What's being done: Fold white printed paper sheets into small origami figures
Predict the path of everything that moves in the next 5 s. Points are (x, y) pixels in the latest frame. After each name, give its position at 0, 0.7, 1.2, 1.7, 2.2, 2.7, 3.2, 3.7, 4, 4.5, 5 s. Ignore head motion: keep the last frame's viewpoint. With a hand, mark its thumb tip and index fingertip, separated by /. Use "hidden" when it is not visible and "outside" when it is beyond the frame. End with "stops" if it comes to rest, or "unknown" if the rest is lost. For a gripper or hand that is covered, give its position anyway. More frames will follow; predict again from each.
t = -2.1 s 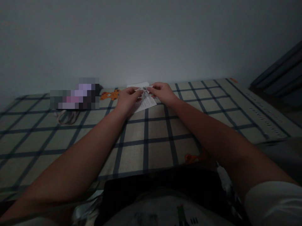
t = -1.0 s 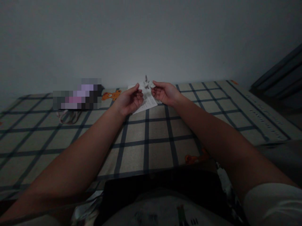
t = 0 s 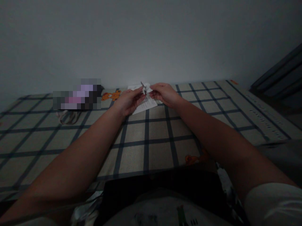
white origami paper crane: (146, 90) (146, 89) (146, 90) (146, 90) (147, 94) (148, 95) (147, 92) (146, 87) (148, 88) (147, 86) (152, 84)
left hand: (142, 89)/(143, 89) (141, 87)/(141, 88) (142, 89)/(142, 90) (141, 89)/(142, 89) (146, 92)/(141, 94) (147, 93)/(142, 95) (144, 92)/(142, 93) (138, 85)/(139, 89) (138, 87)/(139, 90) (137, 88)/(137, 88) (145, 91)/(143, 84)
right hand: (149, 87)/(151, 89) (148, 88)/(148, 88) (148, 89)/(148, 89) (148, 90)/(149, 90) (147, 91)/(149, 90) (146, 89)/(146, 91) (147, 90)/(147, 89) (152, 85)/(152, 87) (154, 84)/(155, 86) (159, 79)/(158, 82) (154, 85)/(153, 87)

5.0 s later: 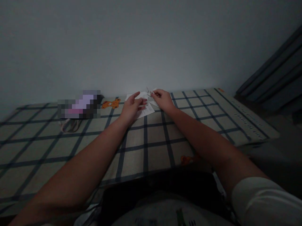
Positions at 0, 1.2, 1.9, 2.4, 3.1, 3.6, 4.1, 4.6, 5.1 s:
white origami paper crane: (150, 94) (169, 95) (170, 92) (171, 96) stops
white printed paper sheet: (145, 109) (145, 109) (147, 107) (138, 108) (142, 96) (134, 93) (138, 95) (137, 96) (137, 98)
left hand: (143, 100)/(141, 93) (165, 113)/(164, 110) (150, 104)/(151, 100) (134, 100)/(136, 96) (133, 94)/(137, 99) (133, 95)/(137, 90) (137, 95)/(139, 94) (139, 99)/(138, 94) (140, 99)/(140, 95)
right hand: (151, 94)/(151, 96) (171, 97)/(171, 97) (168, 93)/(167, 88) (138, 121)/(138, 113) (149, 95)/(149, 95) (141, 108)/(143, 106) (146, 97)/(147, 96) stops

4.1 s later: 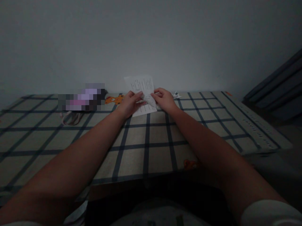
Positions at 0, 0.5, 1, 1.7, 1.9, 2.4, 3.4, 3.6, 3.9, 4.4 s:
white printed paper sheet: (143, 91) (142, 92) (142, 93) (142, 93) (142, 93) (144, 92) (143, 92) (144, 91) (143, 92) (137, 87)
left hand: (142, 92)/(144, 91) (144, 96)/(143, 91) (145, 96)/(145, 92) (144, 95)/(144, 93) (144, 95)/(145, 93) (140, 91)/(141, 93) (131, 88)/(133, 90) (137, 89)/(139, 93) (149, 99)/(149, 99) (144, 94)/(143, 95)

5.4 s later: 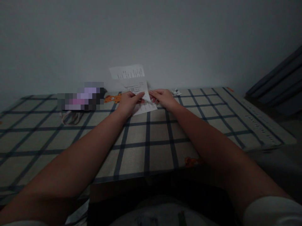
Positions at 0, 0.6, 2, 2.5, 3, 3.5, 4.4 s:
white printed paper sheet: (134, 83) (135, 84) (134, 85) (135, 85) (135, 84) (131, 80) (143, 86)
left hand: (144, 94)/(144, 93) (146, 95)/(144, 98) (145, 94)/(143, 99) (146, 96)/(144, 99) (146, 96)/(143, 100) (143, 94)/(141, 94) (145, 94)/(145, 96)
right hand: (149, 92)/(149, 98) (148, 95)/(149, 99) (148, 95)/(150, 99) (148, 97)/(149, 101) (148, 97)/(149, 100) (147, 100)/(148, 101) (150, 90)/(151, 93)

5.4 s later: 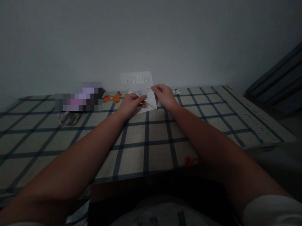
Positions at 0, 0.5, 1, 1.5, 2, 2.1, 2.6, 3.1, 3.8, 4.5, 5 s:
white printed paper sheet: (141, 89) (141, 88) (138, 87) (139, 85) (139, 82) (138, 82) (139, 81) (139, 85) (140, 87) (143, 89) (143, 90)
left hand: (147, 96)/(145, 100) (147, 95)/(144, 100) (142, 92)/(140, 97) (146, 95)/(143, 100) (148, 97)/(146, 101) (148, 97)/(146, 101) (142, 92)/(140, 96) (136, 88)/(135, 93) (136, 88)/(132, 94) (138, 89)/(137, 95) (133, 87)/(132, 90)
right hand: (151, 87)/(152, 91) (151, 86)/(153, 91) (149, 89)/(150, 94) (149, 90)/(150, 95) (149, 92)/(150, 95) (148, 92)/(150, 96) (148, 92)/(150, 95) (147, 94)/(149, 97) (150, 87)/(151, 93) stops

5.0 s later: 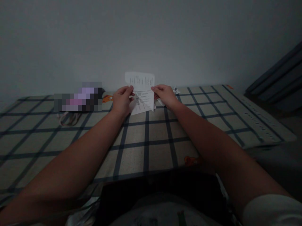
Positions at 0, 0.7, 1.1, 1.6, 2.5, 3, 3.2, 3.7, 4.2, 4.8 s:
white printed paper sheet: (143, 89) (144, 88) (143, 88) (143, 87) (141, 85) (142, 82) (142, 81) (144, 80) (144, 79) (141, 86)
left hand: (133, 86)/(132, 90) (142, 91)/(140, 96) (138, 89)/(139, 94) (136, 88)/(137, 92) (141, 91)/(140, 96) (144, 94)/(143, 98) (145, 95)/(145, 98) (147, 100)/(147, 97) (146, 99)/(143, 99) (139, 89)/(138, 95)

